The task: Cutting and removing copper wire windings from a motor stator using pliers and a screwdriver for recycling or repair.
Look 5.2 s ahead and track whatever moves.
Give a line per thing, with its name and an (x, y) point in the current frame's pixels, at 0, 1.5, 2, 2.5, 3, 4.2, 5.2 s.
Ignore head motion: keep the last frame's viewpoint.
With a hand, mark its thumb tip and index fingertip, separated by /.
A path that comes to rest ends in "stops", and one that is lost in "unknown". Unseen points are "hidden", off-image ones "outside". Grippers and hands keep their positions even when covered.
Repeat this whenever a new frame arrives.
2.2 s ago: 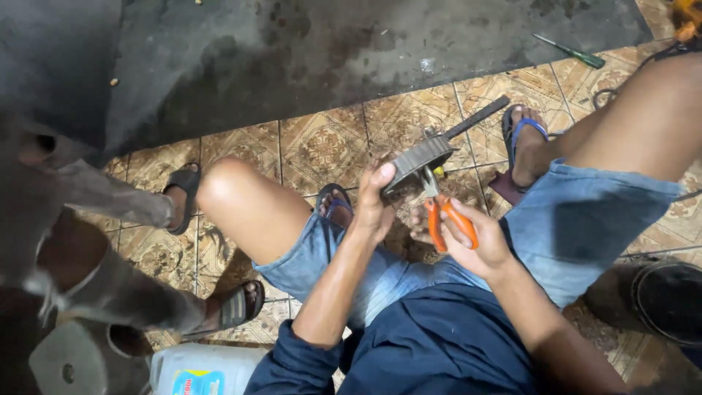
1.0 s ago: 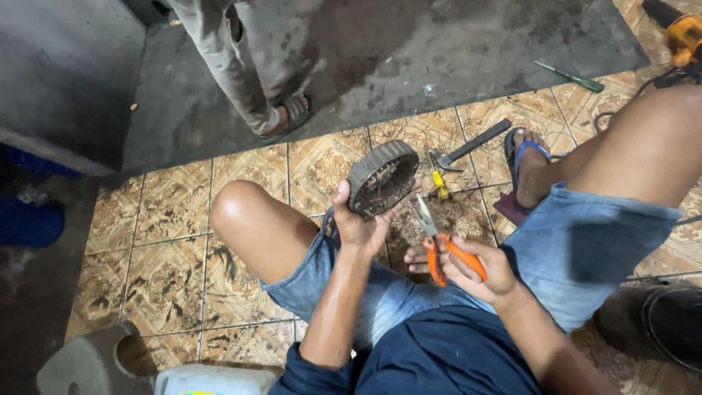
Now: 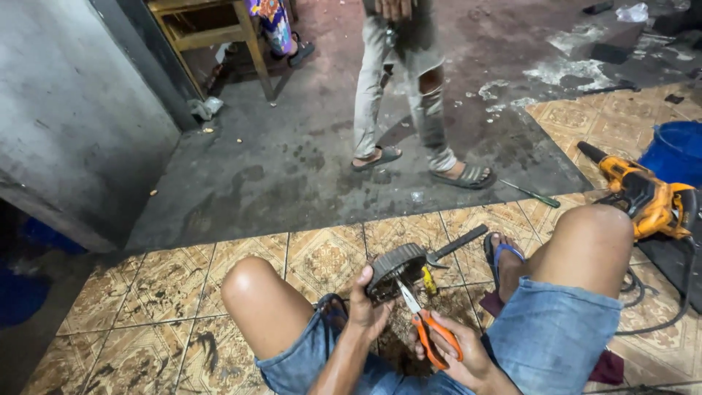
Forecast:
left hand: (370, 275)/(384, 261) (364, 273)/(374, 261) (362, 273)/(375, 261) (367, 274)/(383, 259) (368, 271)/(370, 257) (368, 275)/(376, 251) (383, 270)/(385, 260)
right hand: (437, 313)/(413, 318) (436, 319)/(419, 334) (436, 319)/(431, 341) (439, 323)/(457, 355) (440, 317)/(411, 319) (447, 317)/(470, 355) (415, 346)/(417, 357)

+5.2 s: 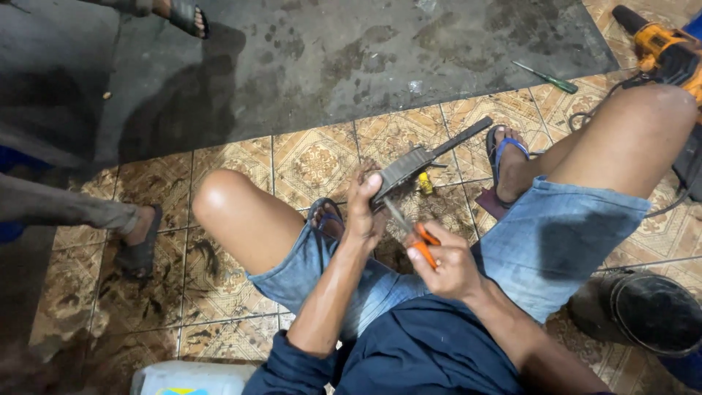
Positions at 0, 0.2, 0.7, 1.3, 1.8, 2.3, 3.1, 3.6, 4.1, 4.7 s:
ring-shaped metal motor stator: (400, 176) (393, 174) (401, 187) (409, 193) (383, 171) (383, 177) (429, 191) (401, 185) (420, 191) (376, 175)
orange-handled long-nose pliers: (416, 236) (416, 237) (428, 228) (430, 232) (417, 239) (426, 230) (435, 232) (429, 230) (431, 225) (426, 231)
left hand: (374, 176)/(376, 165) (359, 167)/(379, 159) (366, 195)/(378, 169) (375, 192)/(391, 166) (344, 175)/(364, 163) (345, 175)/(366, 163) (421, 190)/(387, 173) (368, 186)/(381, 162) (398, 188)/(386, 175) (336, 177)/(359, 154)
right hand: (408, 252)/(410, 262) (407, 254)/(413, 268) (443, 214)/(432, 220) (434, 240)/(416, 230) (425, 250)/(438, 277) (434, 241)/(413, 233) (425, 245)/(431, 261) (446, 227)/(416, 231) (428, 239)/(440, 271) (451, 231)/(462, 262)

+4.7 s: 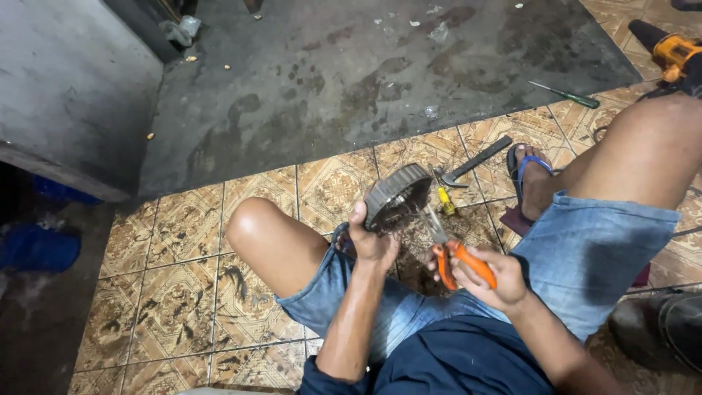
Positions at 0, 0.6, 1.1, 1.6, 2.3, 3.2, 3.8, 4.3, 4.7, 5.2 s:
ring-shaped metal motor stator: (397, 199) (425, 214) (402, 200) (430, 211) (388, 201) (400, 205) (406, 203) (411, 199) (402, 210) (428, 220)
orange-handled long-nose pliers: (450, 251) (456, 253) (452, 260) (455, 263) (466, 246) (461, 252) (453, 251) (429, 217) (521, 249) (493, 226)
left hand: (359, 203)/(380, 180) (395, 222)/(401, 184) (363, 201)/(387, 178) (414, 214)/(404, 189) (352, 204)/(375, 184) (374, 215)/(374, 180) (375, 213)/(380, 189) (386, 205)/(395, 187) (413, 234)/(370, 188) (453, 252)/(398, 202)
right hand: (476, 251)/(489, 282) (469, 243)/(446, 244) (463, 268)/(445, 268) (452, 277)/(469, 301) (463, 273)/(479, 290) (465, 263)/(504, 291) (455, 263)/(490, 296) (432, 210)/(449, 256) (541, 261)/(542, 281) (514, 251)/(542, 253)

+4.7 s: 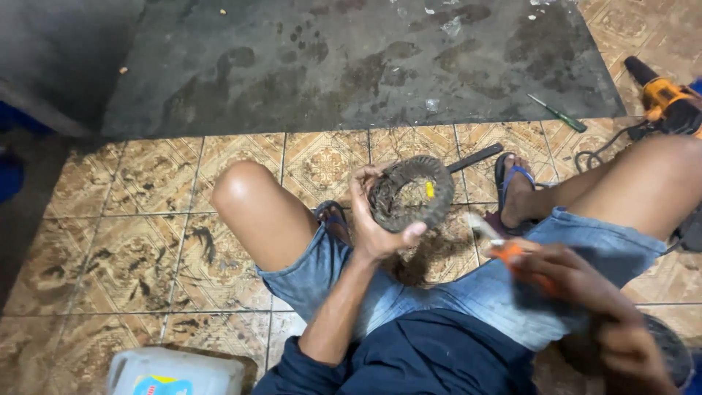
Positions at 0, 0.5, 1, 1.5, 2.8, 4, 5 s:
ring-shaped metal motor stator: (411, 194) (432, 208) (441, 219) (428, 210) (455, 233) (400, 194) (415, 205)
orange-handled long-nose pliers: (509, 250) (498, 225) (540, 171) (543, 161) (552, 117) (457, 252) (431, 227)
left hand: (421, 221)/(380, 166) (449, 245)/(407, 185) (453, 256)/(417, 190) (443, 246)/(401, 180) (462, 274)/(440, 198) (370, 200)/(379, 177) (407, 222)/(393, 166)
right hand: (526, 264)/(523, 283) (515, 252)/(542, 259) (562, 195)/(568, 210) (565, 184)/(599, 206) (559, 128)/(539, 141) (484, 246)/(485, 274) (453, 218)/(413, 206)

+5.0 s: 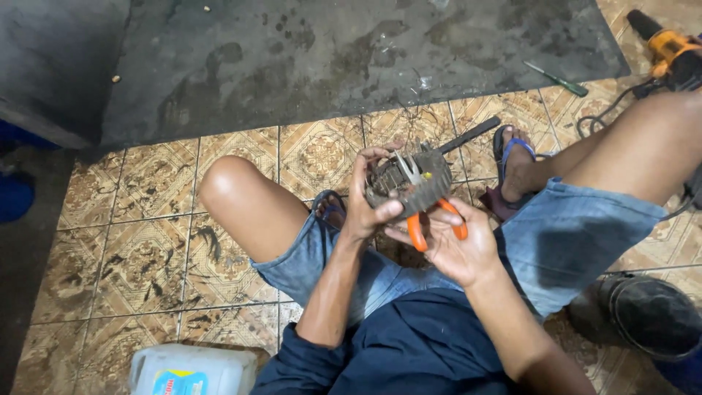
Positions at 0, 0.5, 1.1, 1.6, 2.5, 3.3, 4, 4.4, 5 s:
ring-shaped metal motor stator: (408, 184) (420, 201) (404, 173) (394, 168) (416, 180) (402, 171) (405, 178) (401, 176) (415, 182)
orange-handled long-nose pliers: (426, 205) (439, 210) (424, 222) (410, 231) (424, 213) (418, 216) (421, 218) (418, 221) (410, 213)
left hand: (399, 202)/(384, 146) (422, 232)/(399, 159) (397, 180)/(383, 154) (364, 172)/(373, 155) (401, 185)/(377, 168) (373, 175)/(381, 161) (371, 181)/(386, 157) (366, 178)/(381, 157) (391, 186)/(394, 174)
right hand: (447, 194)/(405, 185) (459, 199)/(473, 221) (430, 216)/(438, 263) (426, 229)/(398, 224) (415, 221)/(417, 228) (434, 210)/(451, 238) (438, 209)/(452, 241) (435, 209)/(447, 246) (408, 213)/(412, 257)

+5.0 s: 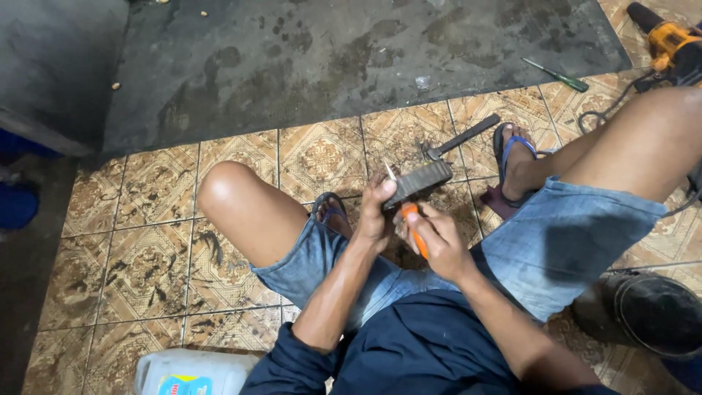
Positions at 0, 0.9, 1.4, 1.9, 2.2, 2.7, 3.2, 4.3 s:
ring-shaped metal motor stator: (416, 184) (401, 179) (402, 174) (406, 174) (398, 168) (389, 172) (398, 177) (437, 203)
orange-handled long-nose pliers: (410, 215) (427, 224) (414, 226) (421, 235) (432, 237) (439, 246) (413, 239) (425, 227)
left hand: (391, 189)/(395, 177) (368, 181)/(379, 160) (373, 180)/(374, 169) (381, 174)/(385, 168) (359, 166)/(378, 162) (340, 165)/(372, 150) (358, 176)/(380, 167) (443, 211)/(421, 179)
right hand: (409, 216)/(414, 260) (433, 211)/(426, 241) (416, 237)/(424, 272) (419, 249)/(417, 258) (436, 252)/(441, 277) (442, 263)/(443, 286) (426, 251)/(413, 222) (421, 240)/(427, 259)

